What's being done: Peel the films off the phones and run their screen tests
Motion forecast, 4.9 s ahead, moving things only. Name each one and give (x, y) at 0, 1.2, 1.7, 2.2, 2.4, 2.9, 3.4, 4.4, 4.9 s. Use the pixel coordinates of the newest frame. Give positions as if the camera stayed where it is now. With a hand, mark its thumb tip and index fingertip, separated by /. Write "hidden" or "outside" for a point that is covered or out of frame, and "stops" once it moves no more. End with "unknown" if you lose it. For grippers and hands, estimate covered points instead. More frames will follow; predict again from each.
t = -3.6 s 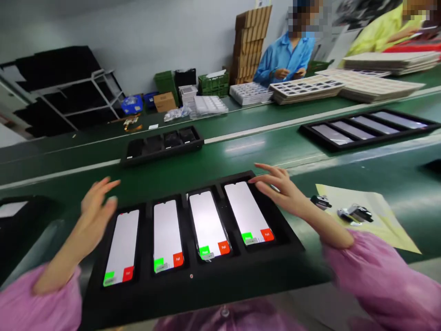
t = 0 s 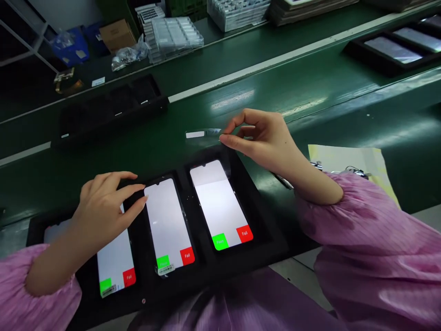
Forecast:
clear screen film with label: (209, 150) (231, 188) stops
clear screen film with label: (169, 226) (179, 263) (166, 238) (166, 220) (176, 204) (171, 161) (170, 176) (182, 201) (191, 204)
clear screen film with label: (116, 260) (116, 260) (116, 260) (116, 260) (116, 260) (116, 260) (116, 260) (119, 233) (127, 231)
left hand: (144, 195)/(145, 191) (161, 309)/(175, 303) (118, 235)/(136, 240) (129, 199)/(138, 203) (143, 181)/(151, 176) (101, 207)/(109, 199) (109, 200)/(111, 195) (97, 283)/(107, 274) unknown

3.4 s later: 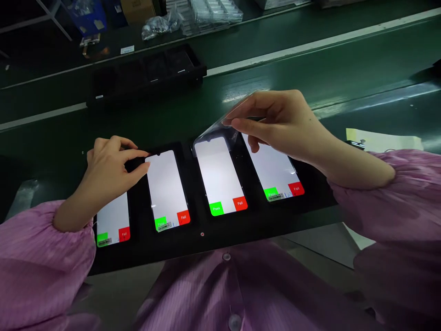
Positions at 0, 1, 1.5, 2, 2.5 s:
clear screen film with label: (216, 143) (218, 174) (223, 175) stops
clear screen film with label: (167, 190) (165, 192) (168, 192) (170, 192) (164, 132)
left hand: (149, 160)/(147, 158) (149, 231)/(158, 225) unknown
right hand: (228, 124)/(229, 124) (234, 185)/(224, 180) unknown

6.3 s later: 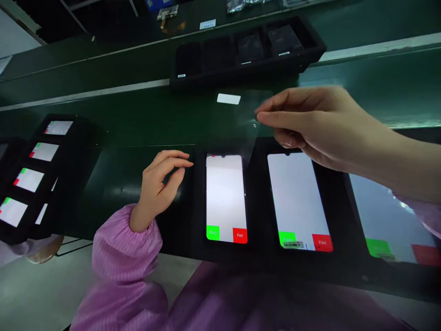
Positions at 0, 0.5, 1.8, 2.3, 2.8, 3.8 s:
clear screen film with label: (233, 124) (236, 132) (226, 193) stops
left hand: (182, 167)/(193, 167) (194, 255)/(189, 219) (218, 294)/(201, 242) unknown
right hand: (257, 116)/(259, 117) (262, 139)/(263, 139) (304, 264)/(281, 245) outside outside outside

